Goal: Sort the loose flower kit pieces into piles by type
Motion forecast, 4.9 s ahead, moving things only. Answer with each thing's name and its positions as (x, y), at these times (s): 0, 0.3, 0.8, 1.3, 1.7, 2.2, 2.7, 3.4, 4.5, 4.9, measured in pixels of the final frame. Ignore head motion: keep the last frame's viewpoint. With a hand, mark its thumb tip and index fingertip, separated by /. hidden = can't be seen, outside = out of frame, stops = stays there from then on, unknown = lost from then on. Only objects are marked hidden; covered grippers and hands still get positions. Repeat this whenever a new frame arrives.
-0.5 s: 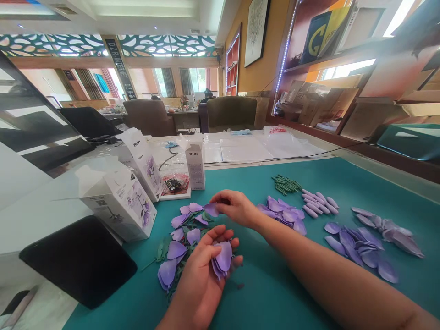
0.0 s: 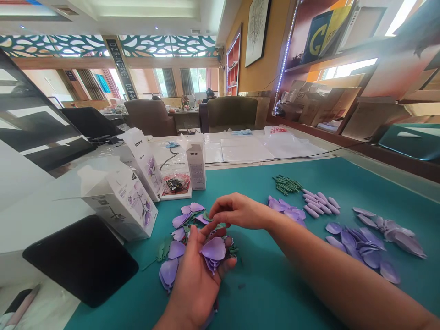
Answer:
stack of purple petals: (213, 255) (227, 274) (226, 276) (216, 269) (212, 252) (241, 291) (246, 299) (244, 295) (218, 264) (224, 271)
purple petal: (195, 236) (195, 236) (195, 236) (195, 236) (195, 236) (195, 236) (195, 236) (202, 218) (215, 246) hidden
left hand: (202, 227)/(216, 224) (226, 240)/(233, 242) (224, 240)/(235, 248) (206, 229)/(220, 234) (198, 225)/(211, 223) (246, 254)/(254, 263) (256, 263)/(262, 275) (250, 256)/(257, 269) (207, 228)/(220, 228) (215, 233)/(232, 244)
right hand: (215, 222)/(211, 223) (208, 217)/(204, 220) (202, 224)/(203, 223) (206, 213)/(213, 217) (208, 229)/(220, 231) (208, 221)/(201, 226) (206, 230)/(195, 234) (206, 216)/(203, 219) (215, 215)/(212, 215) (201, 205)/(196, 202)

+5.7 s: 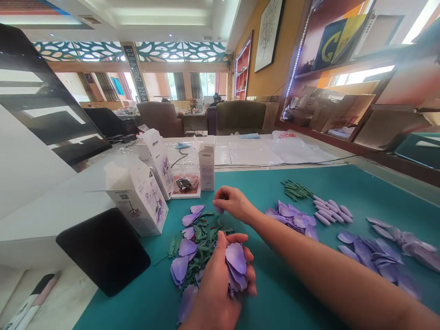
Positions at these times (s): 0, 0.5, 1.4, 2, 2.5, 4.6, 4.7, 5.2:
stack of purple petals: (236, 269) (229, 253) outside (296, 326) (271, 309) outside (290, 322) (242, 271)
purple petal: (219, 209) (227, 225) hidden hidden hidden hidden hidden hidden
purple petal: (203, 278) (203, 278) (203, 278) (201, 273) (220, 229) hidden hidden hidden
purple petal: hidden hidden (211, 314) (211, 314) (211, 314) (211, 289) (219, 259) (243, 248)
left hand: (224, 231)/(242, 237) (214, 227)/(230, 224) outside outside (273, 266)/(279, 275) outside outside (224, 234)/(243, 241)
right hand: (214, 203)/(215, 203) (234, 227)/(235, 226) (216, 285)/(207, 277) (208, 267)/(209, 272) (222, 229)/(222, 227) (213, 286)/(213, 284) (221, 258)/(214, 252) (246, 244)/(240, 245)

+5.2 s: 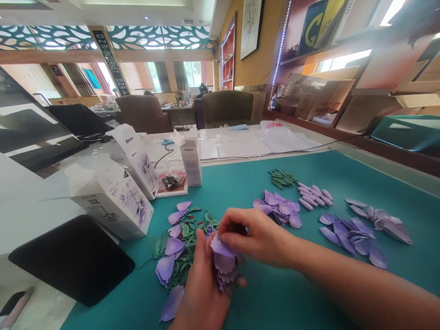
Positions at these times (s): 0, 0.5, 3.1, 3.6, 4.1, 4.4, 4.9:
stack of purple petals: (225, 266) (233, 265) (276, 196) hidden hidden hidden hidden
purple petal: (173, 303) (173, 303) (173, 303) (173, 303) (173, 303) (173, 303) (166, 312)
left hand: (207, 230)/(227, 236) (241, 244)/(235, 236) (283, 193)/(275, 190) unknown
right hand: (227, 240)/(221, 241) (277, 168)/(272, 170) (435, 120)/(402, 125) (406, 137)/(390, 139) (303, 173)/(295, 174) (223, 253)/(219, 259) (175, 312)/(183, 312)

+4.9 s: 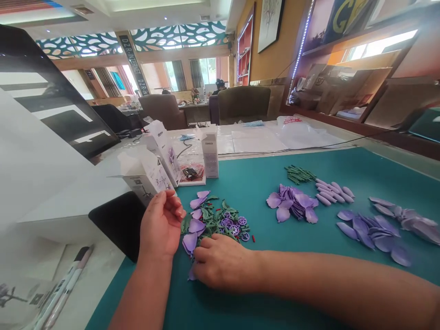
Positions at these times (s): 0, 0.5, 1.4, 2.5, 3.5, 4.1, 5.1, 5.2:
purple petal: (192, 272) (194, 205) (171, 210) (175, 211) (176, 210) hidden hidden hidden
purple petal: (190, 243) (190, 243) (190, 243) (190, 243) (200, 217) (194, 211) (177, 213) (179, 213)
small stack of purple petals: hidden hidden hidden hidden hidden (193, 212) (177, 214) (179, 213)
left hand: (168, 193)/(173, 195) (172, 195)/(180, 194) (172, 197)/(175, 194) (177, 199)/(177, 193) (176, 198)/(178, 195) (185, 196)/(196, 197) (179, 202)/(178, 196) (180, 200)/(179, 196)
right hand: (199, 273)/(205, 275) (207, 209)/(210, 214) (195, 222)/(199, 221) (195, 214)/(194, 216) (202, 211)/(200, 213) (196, 200)/(195, 201) (201, 225)/(200, 226) (204, 225)/(200, 225)

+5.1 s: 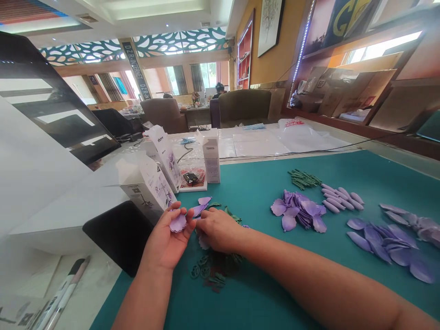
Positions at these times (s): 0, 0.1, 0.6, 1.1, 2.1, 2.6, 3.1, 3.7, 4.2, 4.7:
purple petal: (178, 224) (180, 223) (187, 223) hidden hidden hidden hidden hidden hidden hidden
purple petal: (203, 241) (204, 240) (207, 204) (179, 218) hidden hidden hidden hidden hidden hidden
purple petal: hidden hidden hidden (198, 222) (204, 210) (208, 204) (177, 218) hidden hidden hidden
purple petal: (197, 211) (197, 211) (197, 211) (197, 211) (197, 211) (197, 211) (197, 211) (201, 208) (203, 205) (200, 219)
small stack of purple petals: (178, 224) (180, 223) (187, 223) (178, 220) (178, 222) (189, 223) (177, 221) (170, 221) (180, 223) (200, 224)
left hand: (180, 211)/(179, 205) (181, 209)/(180, 205) (179, 205)/(189, 207) (177, 204)/(181, 203) (181, 206)/(182, 204) (185, 205)/(193, 207) (177, 204)/(182, 200) (171, 204)/(173, 200) (180, 205)/(182, 204) (193, 207)/(203, 208)
right hand: (203, 235)/(202, 235) (206, 235)/(202, 235) (209, 201)/(210, 201) (207, 203)/(202, 204) (206, 224)/(206, 224) (209, 197)/(207, 197) (209, 200)/(203, 200) (197, 215)/(198, 218) (202, 204)/(203, 208) (203, 213)/(202, 211)

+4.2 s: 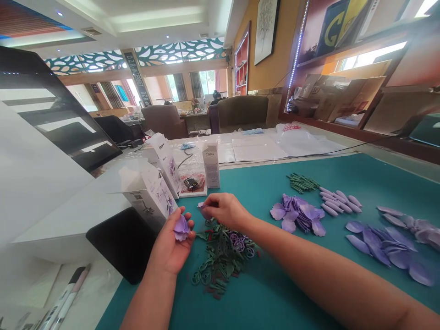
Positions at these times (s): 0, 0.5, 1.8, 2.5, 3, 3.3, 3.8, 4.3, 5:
purple petal: (204, 210) (202, 224) hidden hidden hidden hidden hidden hidden hidden
purple petal: (205, 205) (205, 205) (203, 195) hidden hidden hidden hidden hidden hidden
small stack of purple petals: (181, 228) (201, 230) (184, 225) (197, 229) (247, 215) (274, 207) (274, 182) hidden hidden
left hand: (181, 211)/(184, 209) (194, 212)/(204, 213) (175, 210)/(185, 210) (196, 212)/(201, 210) unknown
right hand: (203, 209)/(204, 214) (204, 218)/(203, 216) (203, 204)/(202, 202) (199, 224)/(195, 220) (255, 224)/(245, 202) (305, 195)/(297, 184) (305, 190)/(299, 186) (298, 192)/(292, 195) (295, 195)/(289, 194)

